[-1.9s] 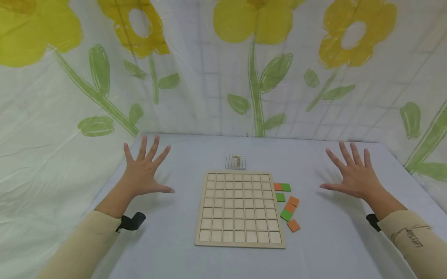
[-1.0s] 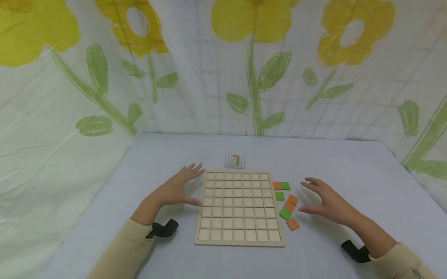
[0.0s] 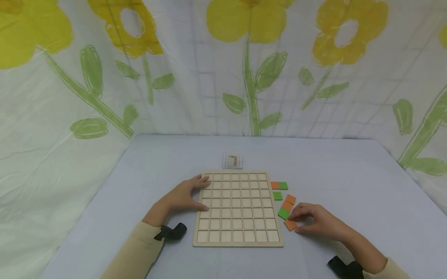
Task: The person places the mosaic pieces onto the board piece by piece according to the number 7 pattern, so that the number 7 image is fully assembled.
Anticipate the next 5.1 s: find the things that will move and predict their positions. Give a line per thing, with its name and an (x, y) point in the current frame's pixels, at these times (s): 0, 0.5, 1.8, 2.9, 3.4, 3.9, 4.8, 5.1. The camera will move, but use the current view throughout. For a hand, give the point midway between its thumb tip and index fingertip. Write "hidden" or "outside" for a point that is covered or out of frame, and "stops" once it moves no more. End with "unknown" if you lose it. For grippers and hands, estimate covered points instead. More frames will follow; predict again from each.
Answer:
orange square tile: (291, 225) (291, 226) (241, 188) (231, 183) stops
right hand: (288, 226) (288, 227) (238, 190) (229, 184) (229, 184) (229, 184) (256, 189) (270, 197)

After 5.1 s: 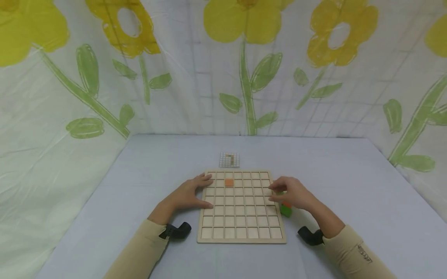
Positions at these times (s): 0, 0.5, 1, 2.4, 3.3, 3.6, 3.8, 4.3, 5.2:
green square tile: (286, 211) (286, 211) (285, 211) (280, 204) (248, 182) (241, 181) (239, 181) stops
right hand: (266, 194) (283, 208) (285, 214) (280, 207) (247, 182) (241, 181) (239, 181) (237, 183) (243, 181)

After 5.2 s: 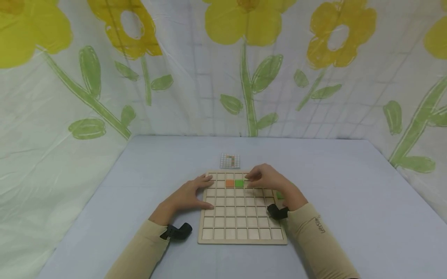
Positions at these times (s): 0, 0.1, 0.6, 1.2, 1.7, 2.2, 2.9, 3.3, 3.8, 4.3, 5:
orange square tile: (288, 204) (288, 204) (288, 204) (288, 204) (289, 204) (289, 203) (287, 200) (276, 188) (258, 183) (248, 182) (248, 184)
right hand: (243, 182) (248, 182) (269, 188) (286, 202) (289, 206) (288, 206) (286, 202) (275, 190) (258, 184) (248, 183) (247, 184)

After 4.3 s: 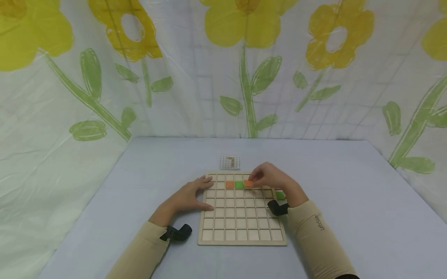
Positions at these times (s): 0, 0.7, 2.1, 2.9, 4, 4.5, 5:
green square tile: (281, 196) (281, 196) (281, 196) (281, 196) (274, 190) (261, 189) (252, 188)
right hand: (248, 184) (247, 185) (271, 193) (280, 197) (273, 191) (260, 190) (251, 190)

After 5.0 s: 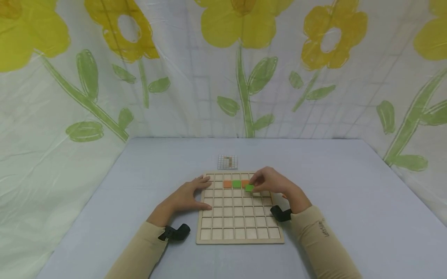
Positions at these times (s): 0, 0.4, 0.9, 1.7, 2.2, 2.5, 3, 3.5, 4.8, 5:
orange square tile: (285, 196) (285, 196) (285, 196) (285, 196) (285, 196) (285, 196) (288, 196) (288, 195) (252, 195) (248, 197)
right hand: (248, 189) (244, 191) (245, 192) (263, 188) (280, 190) (285, 195) (287, 198) (287, 198) (250, 196) (247, 198)

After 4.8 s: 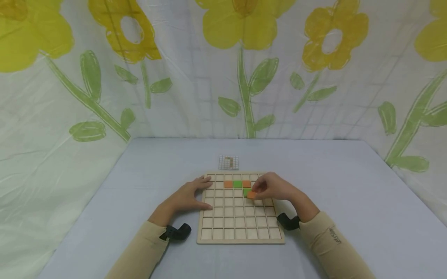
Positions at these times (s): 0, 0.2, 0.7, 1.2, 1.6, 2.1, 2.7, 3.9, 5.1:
green square tile: (283, 185) (283, 185) (283, 185) (283, 185) (283, 185) (283, 185) (283, 185) (283, 187) (250, 206)
right hand: (250, 196) (248, 198) (247, 202) (247, 203) (248, 203) (253, 195) (279, 183) (282, 188) (249, 208)

